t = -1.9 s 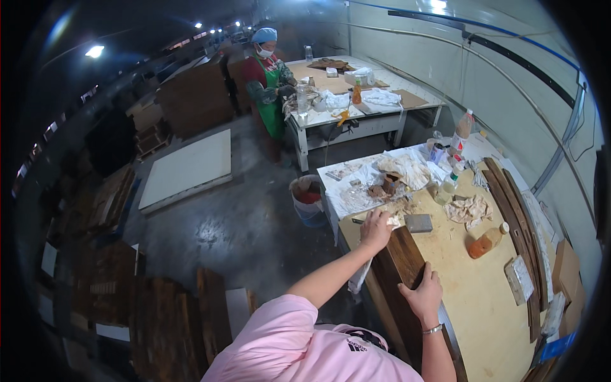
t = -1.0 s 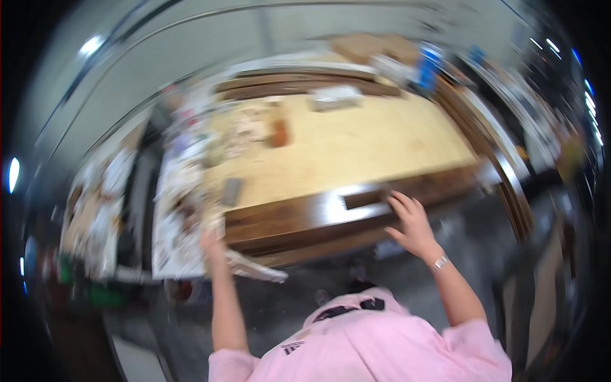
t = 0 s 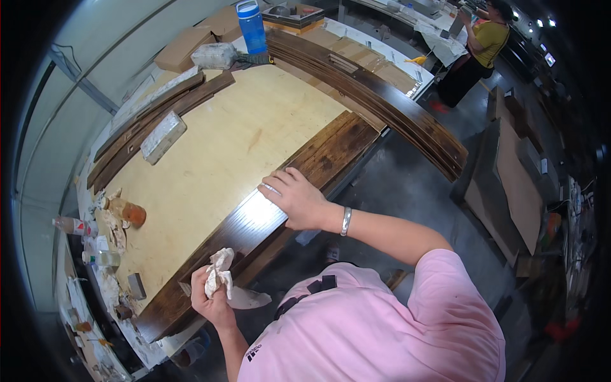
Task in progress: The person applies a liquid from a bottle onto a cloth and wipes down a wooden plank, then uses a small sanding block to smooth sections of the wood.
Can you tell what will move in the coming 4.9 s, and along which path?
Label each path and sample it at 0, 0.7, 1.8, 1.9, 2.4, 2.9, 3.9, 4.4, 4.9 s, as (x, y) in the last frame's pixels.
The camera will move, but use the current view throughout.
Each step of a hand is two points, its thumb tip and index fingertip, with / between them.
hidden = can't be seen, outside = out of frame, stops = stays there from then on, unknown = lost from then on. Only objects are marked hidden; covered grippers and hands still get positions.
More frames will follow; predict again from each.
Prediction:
dark stained wooden plank with rectangular cutout: (221, 250) (244, 209) (379, 89) (364, 80) (344, 73) (337, 63) (268, 65) stops
dark stained wooden plank with rectangular cutout: hidden (222, 251) (222, 251) (222, 251) (222, 251) (222, 251) (209, 271) (202, 286) (202, 286)
stained white wiping cloth: (222, 273) (236, 269) (290, 208) (305, 196) (311, 185) (307, 190) (189, 373) (161, 350) (172, 334)
small folded gray sandpaper strip: hidden hidden hidden hidden hidden hidden (141, 326) (131, 327) (122, 307)
left hand: (221, 281)/(215, 273) (230, 274)/(230, 264) (285, 214)/(285, 203) (302, 202)/(301, 191) (307, 192)/(302, 178) (300, 201)/(295, 189) (143, 356)/(142, 357) (141, 335)/(144, 333) (170, 327)/(156, 320)
right hand: (288, 219)/(264, 191) (262, 211)/(278, 199) (434, 135)/(431, 143) (419, 115)/(419, 123) (397, 95)/(398, 101) (381, 96)/(380, 93) (218, 276)/(214, 277) (160, 320)/(160, 319) (126, 309)/(125, 308)

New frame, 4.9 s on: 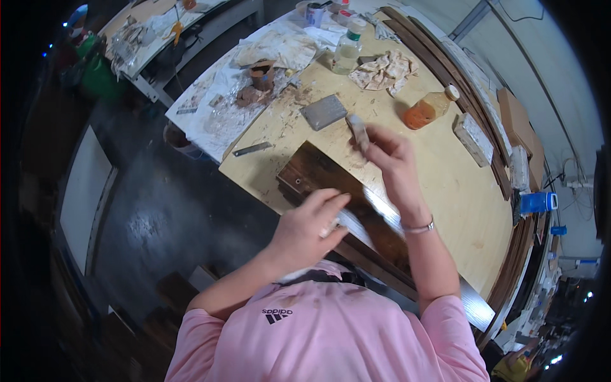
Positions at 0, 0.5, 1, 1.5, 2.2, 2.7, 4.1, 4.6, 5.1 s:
stained white wiping cloth: (329, 227) (284, 234) (332, 241) (326, 240) (361, 214) (373, 217) (364, 198) (362, 222) (279, 189)
small folded gray sandpaper strip: (359, 133) (304, 140) (322, 134) (364, 172) (450, 263) (488, 304) (462, 327) (453, 313) (365, 242)
left hand: (344, 226)/(344, 197) (343, 243)/(352, 211) (339, 242)/(350, 213) (334, 242)/(349, 211) (405, 227)/(412, 218) (387, 209)/(391, 206) (380, 187)/(378, 185) (393, 199)/(395, 194) (314, 153)/(318, 143)
right hand: (360, 144)/(351, 134) (315, 156)/(299, 140) (323, 142)/(319, 128) (359, 174)/(367, 176) (449, 270)/(453, 270) (489, 303)/(490, 305) (458, 329)/(464, 327) (447, 315)/(456, 312) (354, 253)/(365, 250)

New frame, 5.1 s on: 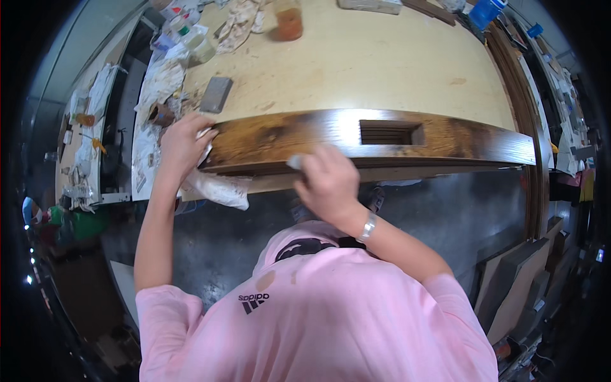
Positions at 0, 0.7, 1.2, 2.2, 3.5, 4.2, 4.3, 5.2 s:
stained white wiping cloth: (212, 180) (171, 189) (333, 135) (343, 135) (287, 118) (421, 108) (455, 105) (463, 119)
small folded gray sandpaper strip: (298, 162) (445, 167) (460, 135) (455, 133) (167, 137) (183, 159) (183, 159) hidden
left hand: (212, 133)/(209, 124) (152, 157)/(163, 150) (314, 153)/(326, 128) (305, 138)/(296, 114) (177, 145)/(170, 140) (230, 133)/(230, 123) (234, 130)/(234, 119) (228, 130)/(229, 125)
right hand: (307, 178)/(308, 168) (439, 165)/(446, 166) (461, 127)/(458, 125) (457, 127)/(456, 124) (294, 134)/(300, 110) (422, 113)/(424, 111) (459, 117)/(457, 113) (473, 127)/(474, 114)

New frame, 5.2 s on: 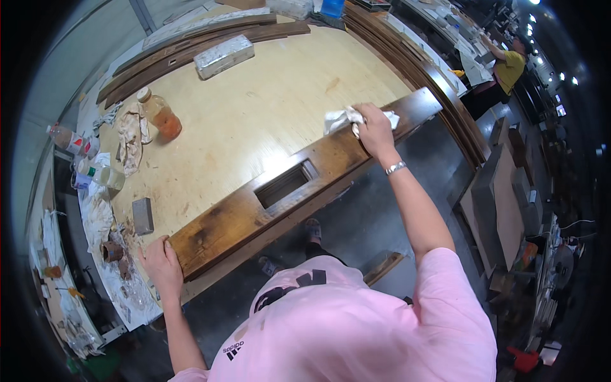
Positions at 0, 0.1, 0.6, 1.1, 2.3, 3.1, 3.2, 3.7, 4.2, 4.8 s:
stained white wiping cloth: (347, 120) (349, 118) (301, 136) (309, 147) (421, 111) (419, 115) (420, 113) (405, 119) (403, 124) (399, 113)
left hand: (166, 245)/(165, 240) (164, 244)/(164, 239) (211, 212)/(197, 195) (225, 207)/(215, 202) (208, 219)/(198, 214) (207, 217)/(198, 213) (206, 217)/(196, 212) (205, 217)/(195, 212) (204, 219)/(196, 215) (211, 215)/(202, 211)
right hand: (360, 121)/(355, 109) (352, 121)/(346, 108) (297, 152)/(287, 142) (315, 148)/(304, 143) (414, 123)/(412, 114) (416, 117)/(420, 107) (414, 116)/(421, 108) (407, 128)/(412, 117) (405, 127)/(410, 119) (417, 107)/(418, 103)

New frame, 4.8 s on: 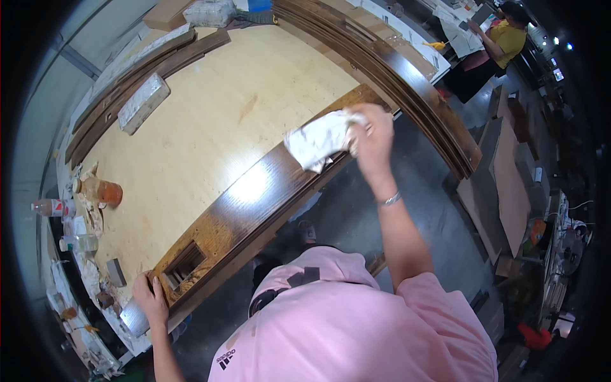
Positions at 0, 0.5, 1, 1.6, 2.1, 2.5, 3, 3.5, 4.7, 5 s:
stained white wiping cloth: (323, 138) (291, 172) (356, 118) (347, 126) (369, 77) (366, 92) (295, 165) (211, 301) (124, 300) (152, 307)
left hand: (153, 279)/(148, 274) (152, 280)/(147, 274) (152, 281)/(146, 276) (151, 282)/(145, 277) (150, 282)/(144, 276) (152, 283)/(147, 278) (150, 281)/(144, 275) (159, 275)/(150, 270) (130, 313)/(125, 309) (157, 316)/(151, 313)
right hand: (352, 122)/(353, 115) (325, 153)/(326, 151) (364, 125)/(371, 126) (359, 130)/(367, 132) (371, 79)/(376, 82) (367, 91)/(365, 85) (311, 165)/(309, 164) (220, 292)/(210, 290) (209, 271)/(172, 243) (212, 269)/(171, 241)

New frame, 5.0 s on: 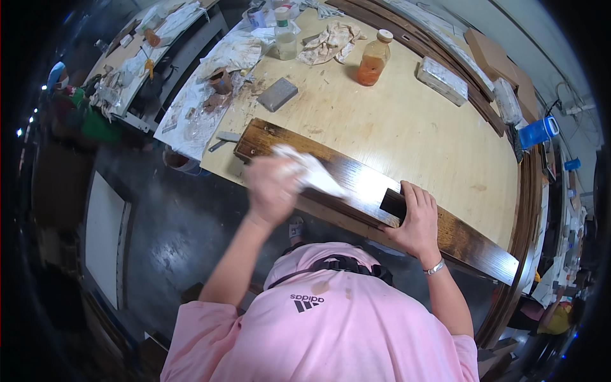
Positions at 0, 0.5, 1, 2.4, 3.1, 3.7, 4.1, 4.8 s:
dark stained wooden plank with rectangular cutout: (397, 206) (405, 214) (412, 187) (402, 207) stops
stained white wiping cloth: (305, 170) (225, 149) (228, 145) (229, 192) (226, 208) (227, 204) (262, 219) (370, 183)
small folded gray sandpaper strip: (228, 137) hidden hidden (242, 157) (243, 132) (264, 115) (394, 175) (451, 203)
left hand: (295, 179)/(295, 170) (215, 147)/(214, 143) (213, 145)/(213, 139) (239, 152)/(256, 158) (285, 215)/(289, 171) (282, 215)/(289, 171) (277, 211)/(285, 165) (360, 178)/(373, 164)
right hand: (387, 227)/(405, 183) (417, 244)/(434, 210) (432, 189)/(439, 181) (242, 145)/(239, 139) (256, 138)/(247, 130) (265, 119)/(274, 118) (392, 171)/(400, 177) (450, 201)/(453, 204)

